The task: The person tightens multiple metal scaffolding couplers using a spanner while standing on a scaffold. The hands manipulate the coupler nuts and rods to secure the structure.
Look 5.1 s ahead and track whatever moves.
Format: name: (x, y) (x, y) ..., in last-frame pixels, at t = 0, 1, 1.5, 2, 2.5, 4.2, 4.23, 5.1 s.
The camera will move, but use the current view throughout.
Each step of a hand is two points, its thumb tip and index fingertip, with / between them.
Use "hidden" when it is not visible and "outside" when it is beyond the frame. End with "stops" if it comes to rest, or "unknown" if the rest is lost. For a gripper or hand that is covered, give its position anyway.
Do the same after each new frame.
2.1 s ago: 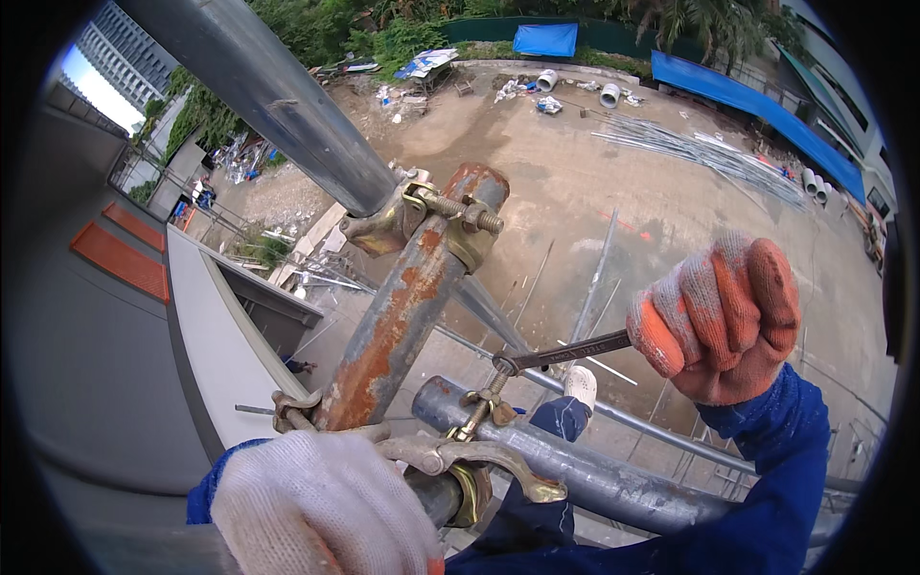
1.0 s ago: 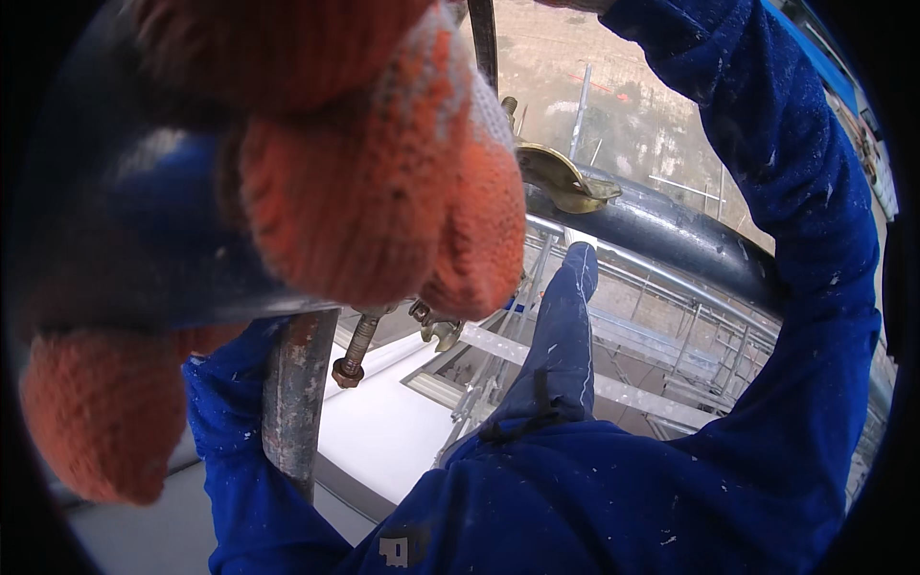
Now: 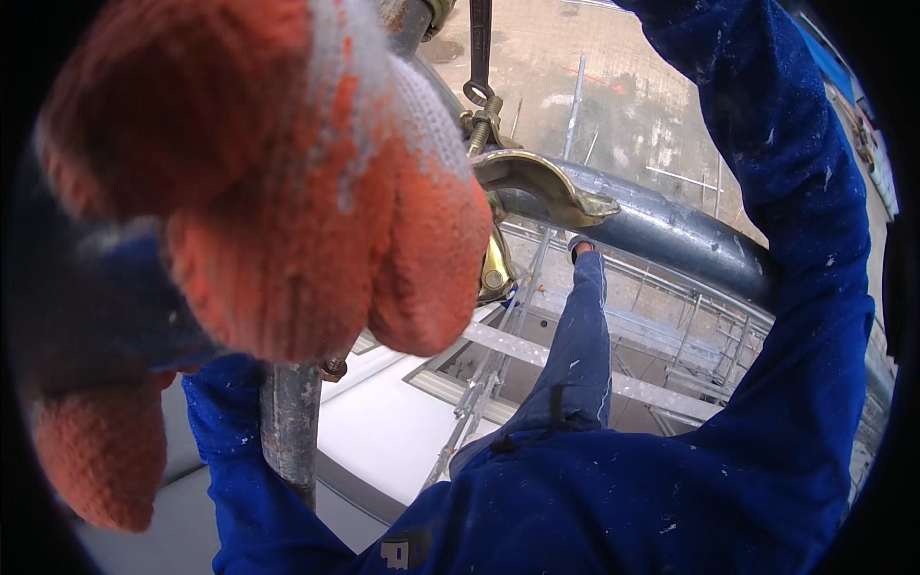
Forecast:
metal ring spanner: (454, 33) outside outside (368, 2) (365, 21) (618, 204) (612, 203) (600, 177)

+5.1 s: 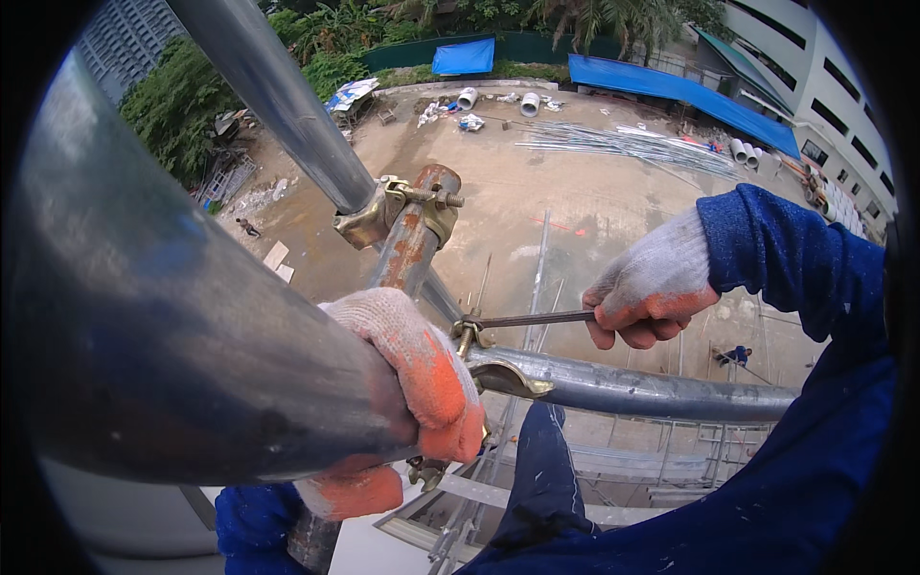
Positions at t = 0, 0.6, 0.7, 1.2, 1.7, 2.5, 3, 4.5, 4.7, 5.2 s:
metal ring spanner: (549, 318) (527, 340) (482, 348) (530, 327) (534, 337) (478, 338) (523, 319) (513, 324) (518, 318) (504, 304)
left hand: (371, 525)/(438, 427) (377, 490)/(435, 411) (384, 499)/(431, 429) (335, 530)/(400, 447) (338, 541)/(403, 432) (335, 552)/(390, 442) (339, 522)/(398, 400) (349, 514)/(399, 403) (336, 523)/(388, 404) (339, 529)/(383, 390)
right hand: (603, 325)/(615, 345) (553, 356)/(558, 367) (515, 372)/(520, 380) (601, 337)/(587, 342) (593, 359)/(588, 364) (474, 345)/(462, 362) (566, 329)/(567, 335) (540, 342)/(535, 347) (561, 332)/(568, 337) (545, 317)/(564, 322)

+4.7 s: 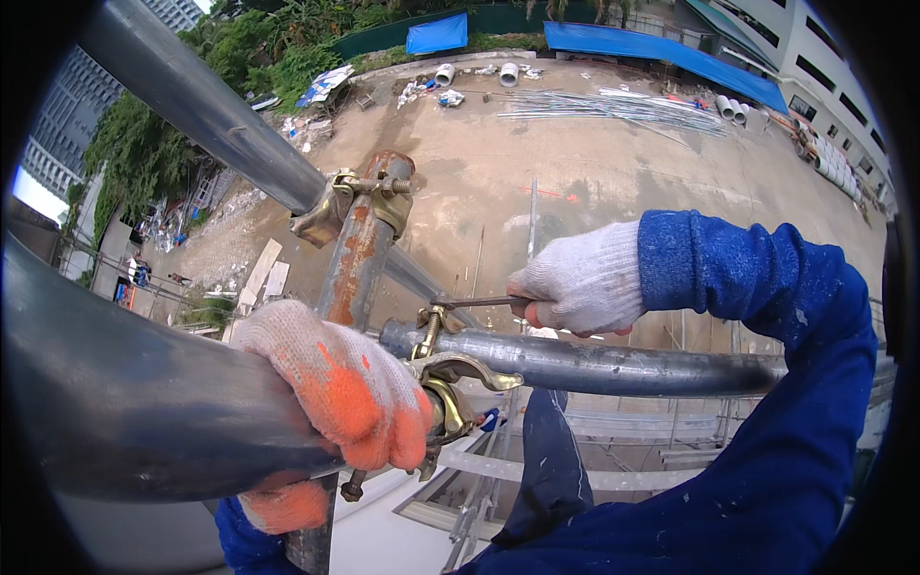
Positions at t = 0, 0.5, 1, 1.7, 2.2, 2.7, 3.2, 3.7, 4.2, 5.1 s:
metal ring spanner: (496, 302) (475, 291) (488, 327) (450, 307) (470, 288) (466, 294) (406, 315) (473, 303) (469, 290) (487, 313)
left hand: (298, 538)/(332, 424) (303, 543)/(319, 413) (316, 540)/(371, 452) (294, 561)/(320, 465) (283, 542)/(305, 434) (254, 539)/(315, 436) (287, 542)/(326, 464) (286, 556)/(320, 452) (295, 525)/(312, 383) (297, 524)/(349, 430)
right hand: (542, 314)/(551, 317) (518, 302)/(541, 305) (511, 348)/(494, 336) (461, 326)/(440, 325) (528, 281)/(537, 281) (517, 302)/(531, 310) (388, 334)/(371, 323) (514, 304)/(513, 306) (510, 275)/(496, 286) (496, 333)/(473, 317)

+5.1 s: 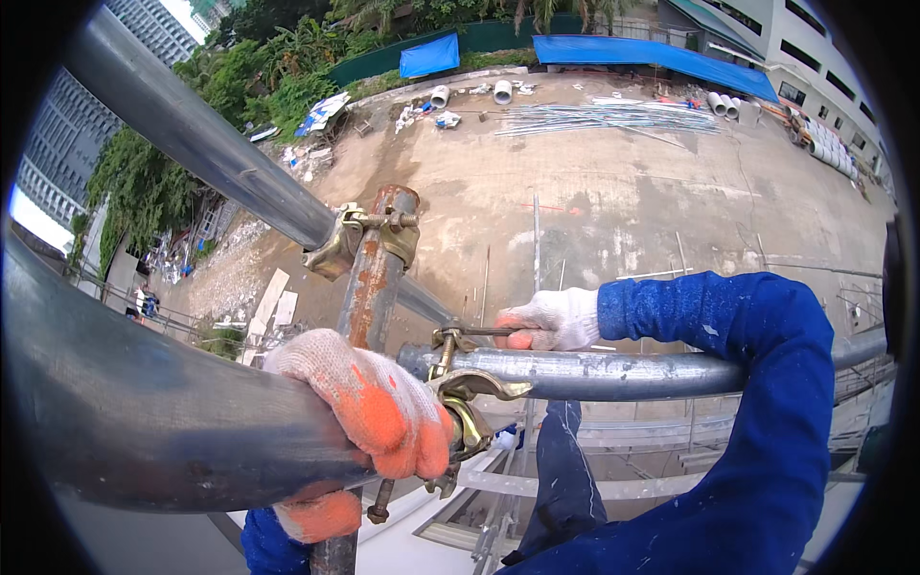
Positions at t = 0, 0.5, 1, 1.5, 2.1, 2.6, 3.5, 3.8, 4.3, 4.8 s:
metal ring spanner: (492, 332) (450, 332) (481, 299) (459, 311) (429, 333) (439, 274) (432, 270) (440, 262) (481, 284) (466, 321)
left hand: (316, 525)/(363, 440) (306, 543)/(345, 446) (332, 553)/(362, 439) (337, 568)/(362, 439) (326, 549)/(348, 422) (328, 513)/(335, 374) (308, 441)/(328, 339) (312, 483)/(339, 380) (315, 502)/(355, 409) (338, 549)/(357, 436)
right hand: (502, 351)/(479, 337) (455, 339)/(445, 331) (519, 291)/(523, 288) (509, 301)/(510, 287) (420, 332)/(412, 324) (428, 305)/(458, 331) (419, 311)/(427, 318) (431, 313)/(439, 321) (492, 299)/(503, 309) (501, 304)/(506, 301)

